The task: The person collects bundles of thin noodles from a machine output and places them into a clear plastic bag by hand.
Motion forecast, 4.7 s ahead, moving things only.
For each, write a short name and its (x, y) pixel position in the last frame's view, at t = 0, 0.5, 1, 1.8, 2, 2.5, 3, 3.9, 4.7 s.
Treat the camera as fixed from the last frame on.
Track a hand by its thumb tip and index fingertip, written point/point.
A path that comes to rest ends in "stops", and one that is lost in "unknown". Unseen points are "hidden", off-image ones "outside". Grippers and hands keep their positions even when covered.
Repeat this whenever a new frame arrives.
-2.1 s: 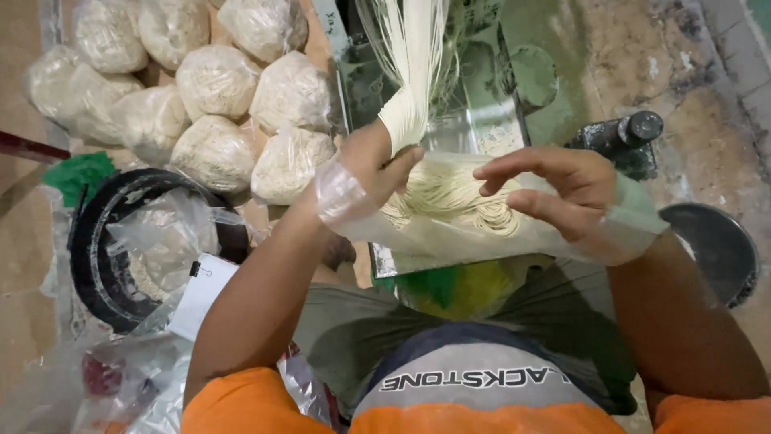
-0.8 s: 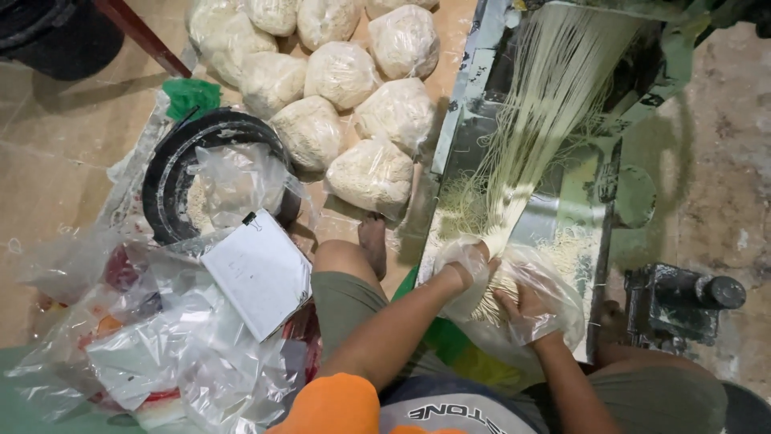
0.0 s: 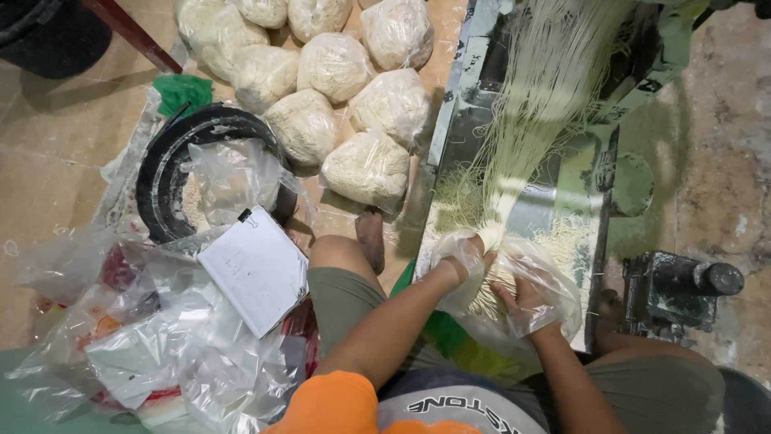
bundle of thin noodles: (494, 227) (493, 228) (493, 229) (580, 240) (570, 210) (477, 184) (532, 210) (576, 224) (551, 178)
open clear plastic bag: (508, 295) (507, 293) (504, 294) (515, 293) (510, 288) (505, 282) (556, 296) (535, 291) (510, 292)
left hand: (497, 258)/(479, 255) (495, 258)/(479, 255) (493, 259)/(478, 255) (472, 261)/(476, 238) (513, 271)/(530, 224) (490, 169)/(485, 171) (531, 239)/(502, 244) (560, 293)/(528, 309) (539, 143)/(581, 161)
right hand: (498, 293)/(510, 277) (496, 295)/(508, 279) (495, 295)/(507, 280) (662, 202)/(632, 195) (536, 210)/(547, 219) (538, 280)/(537, 255) (600, 283)/(587, 249) (612, 208)/(557, 189) (506, 231)/(506, 237)

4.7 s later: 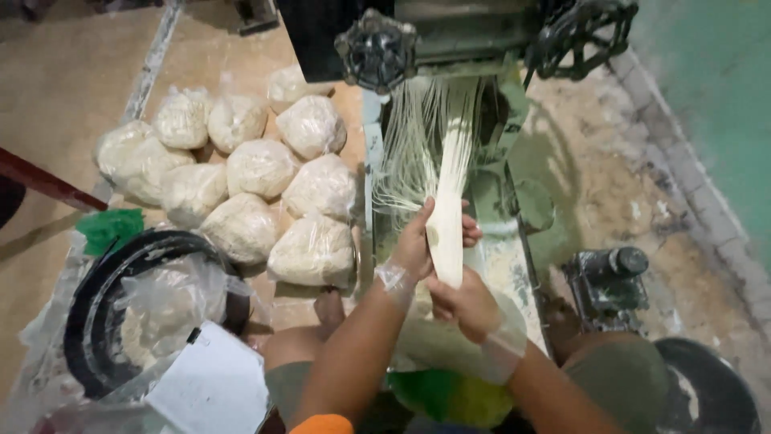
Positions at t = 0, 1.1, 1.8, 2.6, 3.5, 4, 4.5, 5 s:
bundle of thin noodles: (448, 223) (431, 246) (431, 257) (425, 273) (496, 265) (448, 232) (429, 224) (430, 248)
open clear plastic bag: (448, 332) (463, 323) (460, 325) (457, 326) (463, 329) (447, 324) (448, 304) (462, 318)
left hand: (429, 198)/(467, 203) (429, 287)/(412, 284) (436, 283)/(433, 304) (426, 300)/(415, 308) (456, 328)/(454, 321) (448, 244)/(474, 257) (417, 173)/(420, 179) (428, 276)/(424, 275)
right hand: (427, 278)/(431, 283) (475, 305)/(465, 292) (464, 312)/(457, 288) (446, 331)/(454, 296) (541, 218)/(493, 214) (442, 255)/(441, 257) (475, 306)/(481, 298) (482, 305)/(473, 279)

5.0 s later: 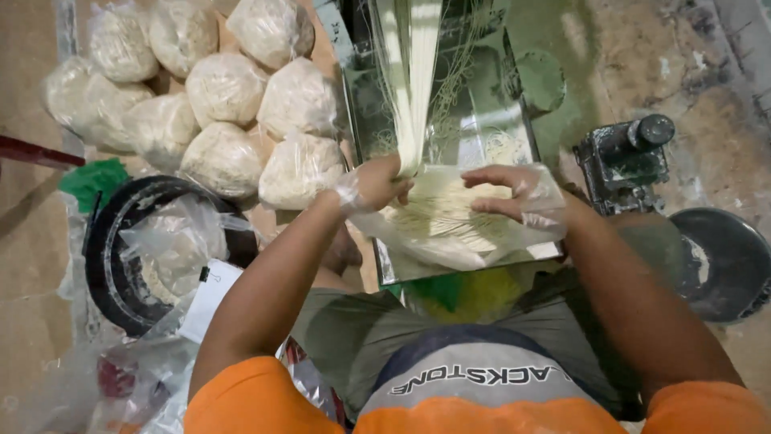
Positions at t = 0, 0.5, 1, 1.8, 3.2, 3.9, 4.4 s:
bundle of thin noodles: (412, 151) (411, 162) (418, 163) (485, 141) (410, 118) (416, 136) (421, 137)
left hand: (414, 183)/(410, 182) (418, 198)/(408, 206) (420, 189)/(411, 180) (482, 209)/(480, 212) (427, 127)/(424, 126) (424, 183)/(408, 189) (445, 171)/(438, 166)
right hand: (476, 206)/(465, 179) (471, 219)/(462, 205) (477, 187)/(453, 190) (527, 82)/(454, 98) (491, 210)/(511, 196) (500, 195)/(481, 155) (462, 183)/(451, 164)

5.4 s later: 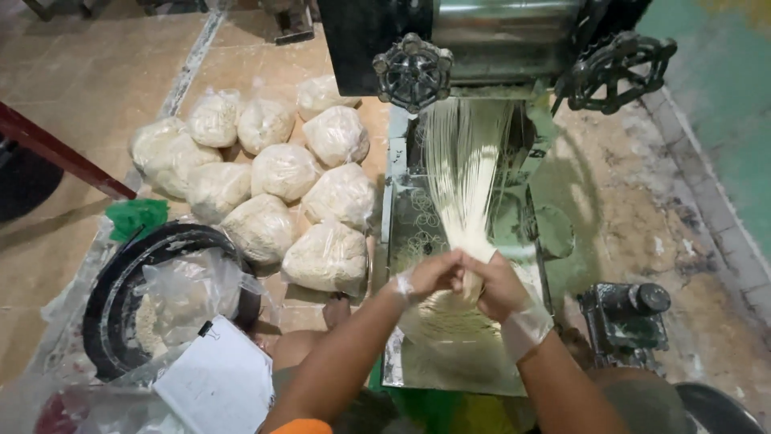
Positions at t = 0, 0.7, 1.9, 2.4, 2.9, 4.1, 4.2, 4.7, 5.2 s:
bundle of thin noodles: (471, 239) (477, 240) (457, 230) (451, 272) (444, 266) (467, 255) (486, 250) (514, 280) (462, 249)
open clear plastic bag: (460, 328) (481, 317) (498, 302) (482, 339) (483, 333) (498, 333) (496, 329) (476, 335) (470, 327)
left hand: (463, 251)/(471, 269) (481, 185)/(477, 197) (454, 260)/(445, 271) (450, 291)/(447, 290) (455, 292)/(453, 292) (485, 261)/(479, 262) (506, 274)/(501, 273) (431, 324)/(444, 303) (450, 246)/(478, 267)
right hand: (462, 258)/(462, 257) (514, 322)/(518, 306) (514, 315)/(537, 268) (456, 330)/(472, 307) (491, 356)/(502, 317) (556, 331)/(514, 259) (556, 286)/(495, 259) (574, 241)/(549, 231) (449, 265)/(451, 260)

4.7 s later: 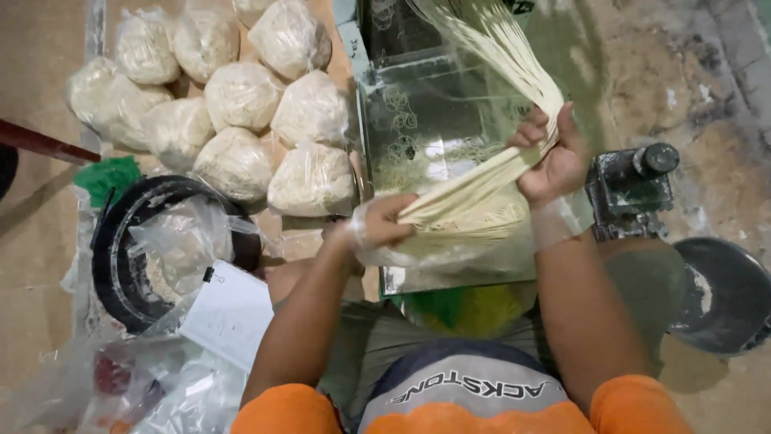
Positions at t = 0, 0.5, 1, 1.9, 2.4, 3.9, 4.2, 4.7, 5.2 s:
bundle of thin noodles: (500, 169) (436, 144) (443, 113) (430, 145) (425, 139) (502, 164) (487, 165) (440, 132) (445, 112)
open clear plastic bag: (464, 235) (455, 228) (471, 230) (467, 226) (481, 219) (468, 234) (457, 240) (455, 225) (468, 226)
left hand: (415, 232)/(427, 207) (421, 143)/(459, 161) (421, 41)/(440, 45) (432, 177)/(427, 190) (438, 172)/(424, 187) (453, 261)/(473, 245) (404, 246)/(412, 231) (416, 106)/(474, 107) (402, 31)/(435, 26)
right hand: (567, 107)/(536, 101) (423, 166)/(425, 160) (476, 214)/(484, 222) (514, 213)/(501, 190) (560, 207)/(519, 169) (531, 106)/(492, 91) (515, 101)/(493, 101) (424, 163)/(425, 157) (480, 216)/(481, 214)

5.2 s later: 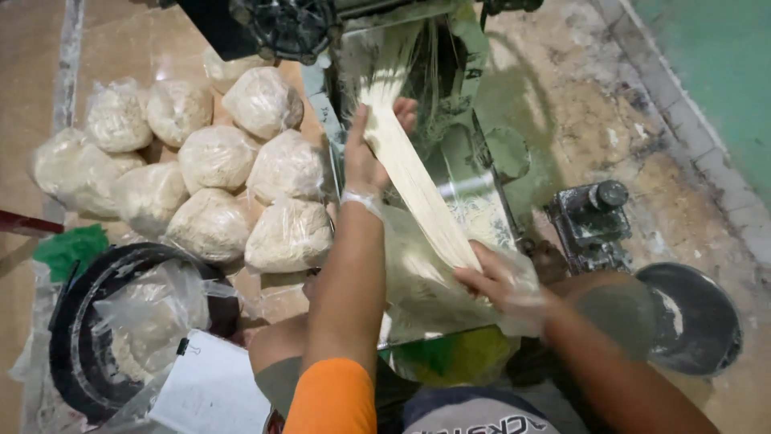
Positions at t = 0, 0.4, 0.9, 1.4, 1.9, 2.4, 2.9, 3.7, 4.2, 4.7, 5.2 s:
bundle of thin noodles: (410, 175) (400, 204) (395, 222) (399, 210) (406, 216) (401, 240) (406, 228) (442, 184) (403, 187) (392, 209) (392, 230)
open clear plastic bag: (443, 280) (440, 277) (438, 274) (451, 271) (448, 278) (442, 288) (440, 300) (434, 285) (444, 293) (435, 275) (438, 282)
left hand: (364, 106)/(393, 100) (384, 149)/(387, 158) (398, 250)/(389, 265) (398, 232)/(387, 237) (406, 252)/(406, 260) (408, 276)/(406, 288) (422, 236)/(428, 230) (402, 269)/(408, 235) (366, 146)/(417, 145) (392, 171)/(393, 179) (396, 257)/(385, 253)
right hand: (453, 269)/(454, 266) (507, 286)/(505, 277) (483, 287)/(481, 268) (522, 241)/(474, 216) (509, 271)/(449, 219) (427, 315)/(429, 264) (486, 230)/(449, 236) (439, 198)/(442, 199) (416, 263)/(428, 268) (498, 274)/(489, 268) (491, 285)/(474, 251)

